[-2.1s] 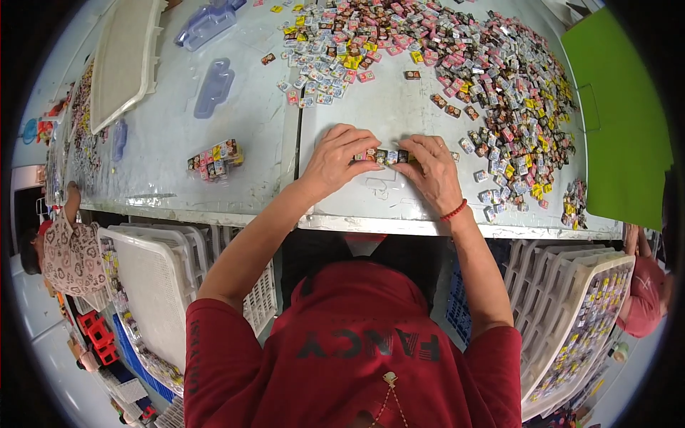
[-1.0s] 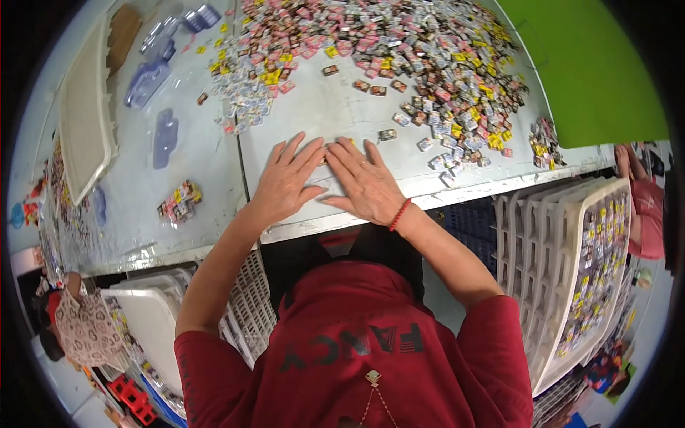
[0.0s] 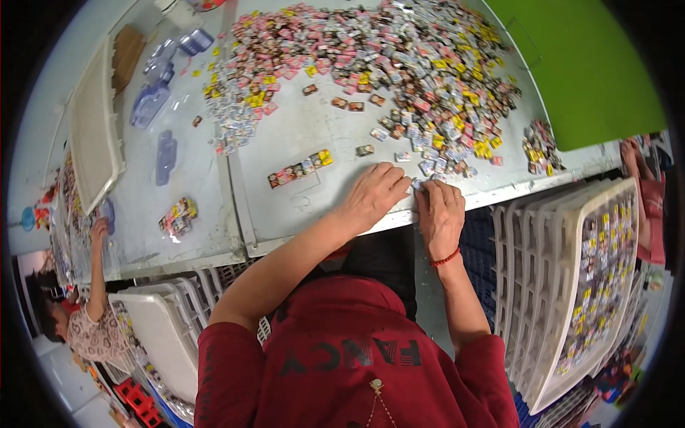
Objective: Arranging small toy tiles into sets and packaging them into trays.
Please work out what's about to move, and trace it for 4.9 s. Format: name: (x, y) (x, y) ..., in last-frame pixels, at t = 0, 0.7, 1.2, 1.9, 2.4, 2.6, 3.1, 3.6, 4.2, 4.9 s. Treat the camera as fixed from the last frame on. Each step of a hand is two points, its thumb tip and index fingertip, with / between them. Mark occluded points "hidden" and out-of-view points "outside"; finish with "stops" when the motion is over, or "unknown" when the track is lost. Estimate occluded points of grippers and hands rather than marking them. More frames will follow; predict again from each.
brown toy tile: (339, 103) (341, 108) (339, 114) (336, 117) (345, 122) (346, 122) (298, 123) (302, 184) (303, 181) (305, 178)
pink toy tile: hidden hidden hidden (330, 117) (340, 122) (341, 122) (293, 128) hidden hidden (304, 178)
pale blue toy tile: (417, 184) (400, 161) (397, 166) (397, 170) (396, 175) (397, 173) (375, 173) (316, 180) (317, 177) (320, 173)
left hand: (401, 196)/(406, 182) (345, 111)/(342, 103) (341, 105)/(341, 97) (333, 127)/(345, 109) (343, 132)/(352, 114) (346, 131)/(353, 115) (312, 132)/(309, 123) (311, 190)/(307, 179) stops
right hand: (422, 193)/(426, 182) (401, 170)/(402, 155) (400, 174)/(401, 159) (403, 178)/(399, 159) (401, 185)/(398, 164) (401, 183)/(398, 164) (382, 180)/(379, 165) (329, 185)/(322, 176) (329, 186)/(323, 178) (335, 195)/(326, 178)

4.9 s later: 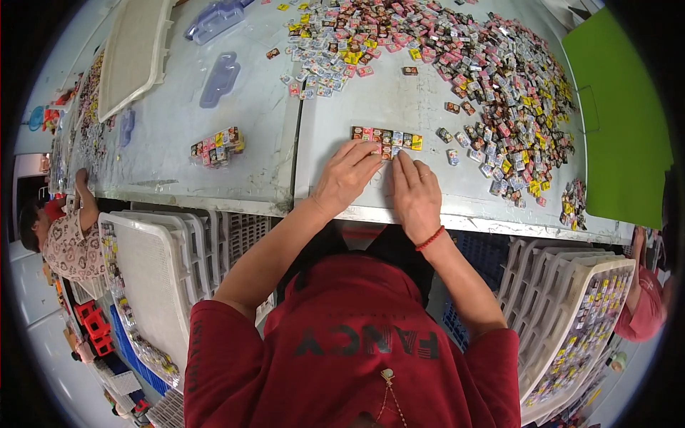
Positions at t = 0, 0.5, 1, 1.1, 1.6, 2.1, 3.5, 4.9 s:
clear blister tray with a row of colorful tiles: (386, 140) (386, 139) (385, 140) (380, 139) (233, 134) (227, 137) (226, 135) (183, 371)
stack of tile-filled blister trays: (217, 147) (217, 147) (217, 147) (217, 147) (217, 147) (217, 147) (222, 147) (184, 373)
brown toy tile: (385, 153) (385, 151) (385, 152) (380, 152) (240, 144) hidden hidden hidden
pink toy tile: (377, 152) (375, 148) (375, 149) (369, 149) (230, 147) (224, 152) hidden hidden
pale blue toy tile: (395, 153) (396, 153) (394, 155) (389, 155) (250, 140) hidden hidden hidden
left hand: (377, 165)/(378, 157) (349, 126)/(347, 126) (353, 128)/(349, 126) (348, 128)/(346, 130) (201, 140)/(209, 144) (191, 149)/(201, 154) (211, 129)/(222, 132) (179, 372)/(180, 368)
right hand: (401, 179)/(398, 160) (427, 148)/(431, 142) (422, 149)/(423, 148) (419, 149)/(420, 148) (279, 113)/(279, 114) (252, 133)/(254, 100) (263, 147)/(235, 111) (261, 148)/(247, 125)

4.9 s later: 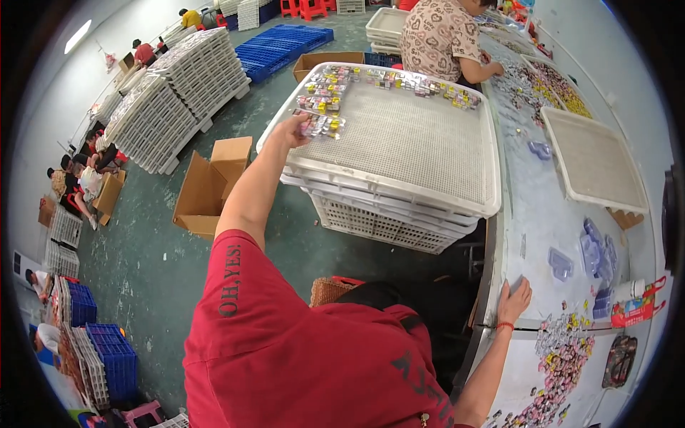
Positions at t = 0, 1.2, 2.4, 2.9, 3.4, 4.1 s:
clear blister tray with a row of colorful tiles: (319, 124) (324, 120) (353, 117) hidden hidden hidden
stack of tile-filled blister trays: (319, 127) (324, 122) (351, 118) hidden hidden hidden
empty clear blister tray: (561, 264) (561, 264) (561, 264) (559, 267) (555, 261) (487, 370)
left hand: (307, 112)/(311, 115) (311, 119)/(310, 122) (547, 241)/(552, 222) (545, 272)/(551, 261) (553, 260)/(549, 254) (473, 365)/(481, 368)
right hand: (507, 285)/(525, 278) (509, 290)/(526, 284) (480, 322)/(502, 318) (479, 316)/(498, 314) (481, 321)/(499, 320) (486, 415)/outside

